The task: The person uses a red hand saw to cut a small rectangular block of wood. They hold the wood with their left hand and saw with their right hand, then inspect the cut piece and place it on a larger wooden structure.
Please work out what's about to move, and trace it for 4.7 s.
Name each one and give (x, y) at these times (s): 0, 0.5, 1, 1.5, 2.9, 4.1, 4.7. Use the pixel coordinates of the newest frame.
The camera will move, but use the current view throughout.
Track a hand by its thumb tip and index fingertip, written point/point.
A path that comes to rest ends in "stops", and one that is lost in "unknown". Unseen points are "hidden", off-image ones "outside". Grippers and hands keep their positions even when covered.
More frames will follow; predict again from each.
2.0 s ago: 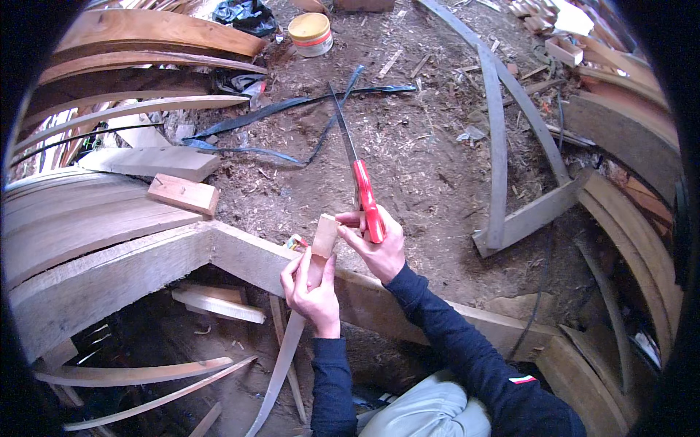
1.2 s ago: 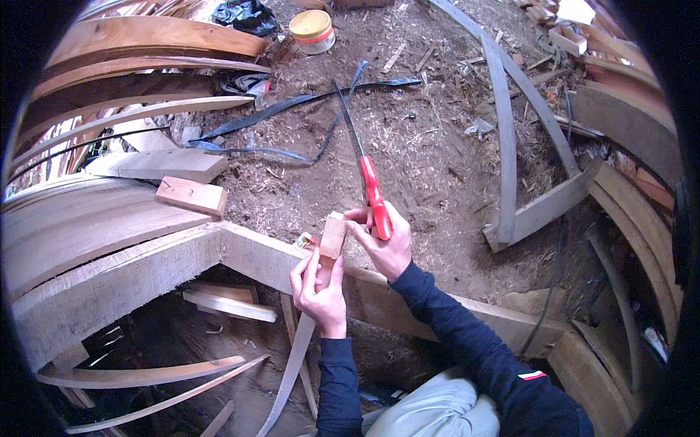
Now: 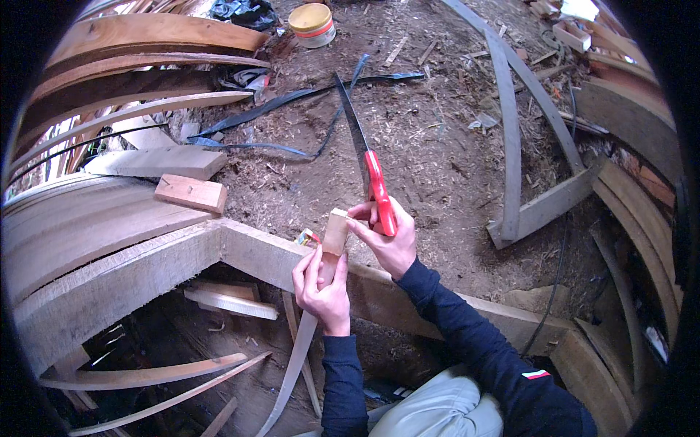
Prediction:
red-handled hand saw: (370, 157) (370, 157) (370, 158) (370, 158) (523, 199) (458, 297) (461, 296)
small rectangular wood block: (336, 232) (337, 230) (337, 230) (337, 230) (348, 201) stops
long curved wooden strip: (303, 336) (303, 336) (302, 335) (299, 338) (336, 271) (270, 415) (269, 414)
left hand: (343, 259)/(320, 246) (345, 257)/(320, 244) (345, 256)/(320, 242) (343, 253)/(322, 240) (344, 220)/(341, 197) (345, 216)/(342, 195) (350, 218)/(342, 198)
right hand: (354, 222)/(374, 219) (355, 222)/(375, 220) (355, 220)/(375, 220) (356, 220)/(377, 219) (574, 265)/(574, 279) (505, 334)/(518, 334) (505, 335)/(518, 337)

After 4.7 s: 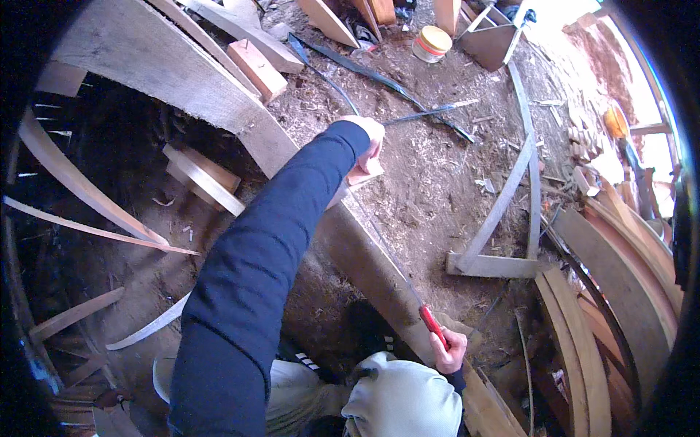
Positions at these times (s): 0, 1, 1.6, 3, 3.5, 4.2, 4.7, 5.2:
long curved wooden strip: (175, 310) (276, 240) (137, 348) (296, 226) (136, 351) (137, 362) (298, 235) (142, 359)
left hand: (368, 174)/(368, 159) (369, 169)/(374, 155) (375, 166)/(369, 159) (376, 163)/(373, 159) (382, 170)/(377, 164) stops
right hand: (433, 334)/(442, 343) (437, 338)/(447, 344) (437, 338)/(445, 344) (430, 332)/(438, 339) (436, 327)/(441, 333) (433, 325)/(440, 332) (431, 320)/(433, 320) (433, 326)/(438, 331)

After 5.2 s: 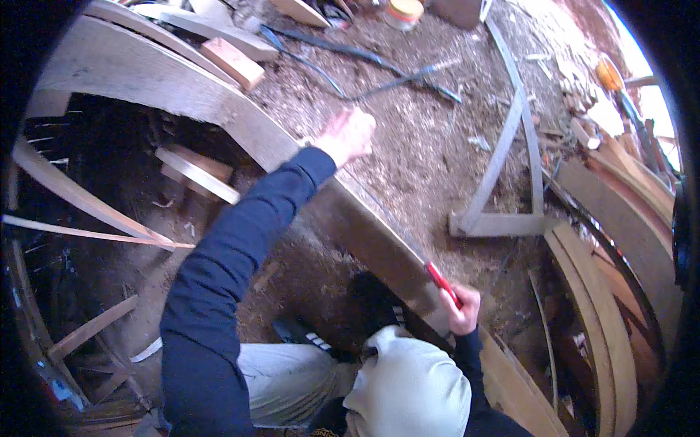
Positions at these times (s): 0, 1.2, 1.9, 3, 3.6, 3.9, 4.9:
red-handled hand saw: (413, 249) (406, 234) (401, 228) (400, 227) (398, 232) (425, 258) (425, 185)
small rectangular wood block: hidden hidden hidden hidden hidden (328, 113) (232, 217)
long curved wooden strip: (150, 350) (265, 237) (258, 245) (254, 250) (254, 253) (260, 252) (248, 256)
left hand: (365, 139)/(362, 134) (355, 132)/(351, 129) (357, 135)/(350, 132) (352, 133)/(347, 131) (353, 135)/(348, 131) (347, 115)/(342, 103) (297, 217)/(280, 192)
right hand: (440, 290)/(446, 296) (439, 277)/(447, 283) (432, 272)/(437, 278) (427, 270)/(433, 275) (426, 277)/(434, 280) (460, 304)/(467, 311) (431, 242)/(431, 246)

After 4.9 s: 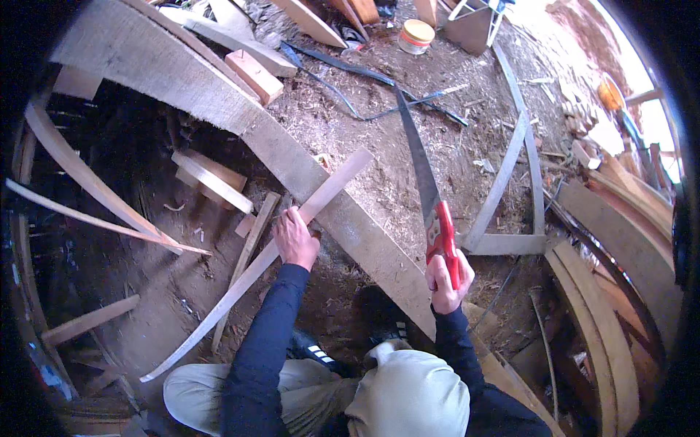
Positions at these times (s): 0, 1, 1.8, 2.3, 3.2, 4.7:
red-handled hand saw: (434, 203) (379, 218) (372, 214) (376, 213) (378, 207) (386, 215)
left hand: (310, 230)/(295, 205) (307, 222)/(303, 214) stops
right hand: (438, 257)/(438, 260) (404, 267)/(409, 265) (393, 274)/(405, 275) (394, 285)/(410, 273) (405, 258)/(409, 260) (414, 267)/(418, 270)

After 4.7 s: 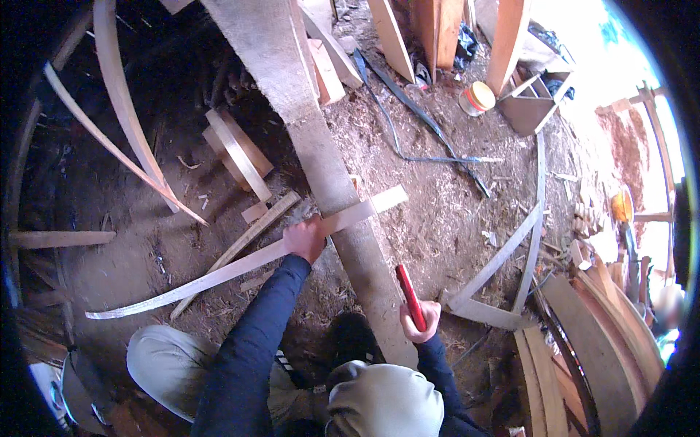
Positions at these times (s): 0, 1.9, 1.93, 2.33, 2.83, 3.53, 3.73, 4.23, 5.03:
red-handled hand saw: (395, 256) (382, 232) (384, 238) (387, 249) (386, 240) (393, 251) (381, 234) (397, 251) (384, 229)
right hand: (404, 310)/(407, 314) (396, 294)/(401, 298) (396, 295)/(401, 299) (402, 308)/(406, 314) (399, 302)/(402, 306) (406, 311)/(408, 313) (394, 293)/(397, 297) (409, 308)/(415, 314) (398, 288)/(400, 292)

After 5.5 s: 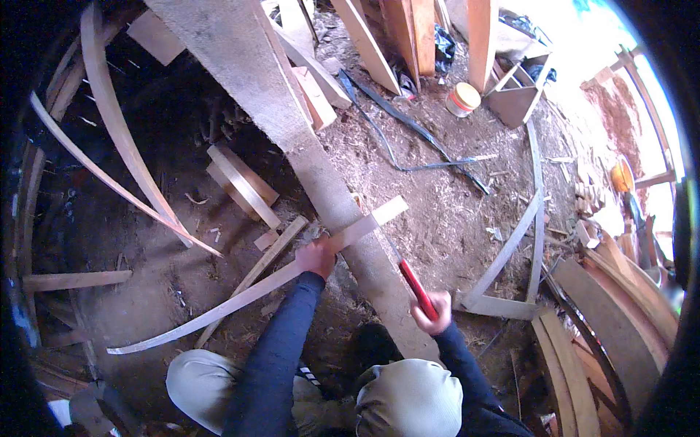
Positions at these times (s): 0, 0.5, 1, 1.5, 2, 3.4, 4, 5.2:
red-handled hand saw: (396, 253) (397, 251) (382, 230) (407, 259) (387, 231) (380, 238) (390, 243) (388, 235)
right hand: (414, 308)/(418, 310) (415, 306)/(421, 310) (402, 289)/(410, 293) (419, 307)/(423, 309) (404, 284)/(411, 286) (384, 319)/(398, 299) (405, 294)/(409, 298) (403, 288)/(409, 292)

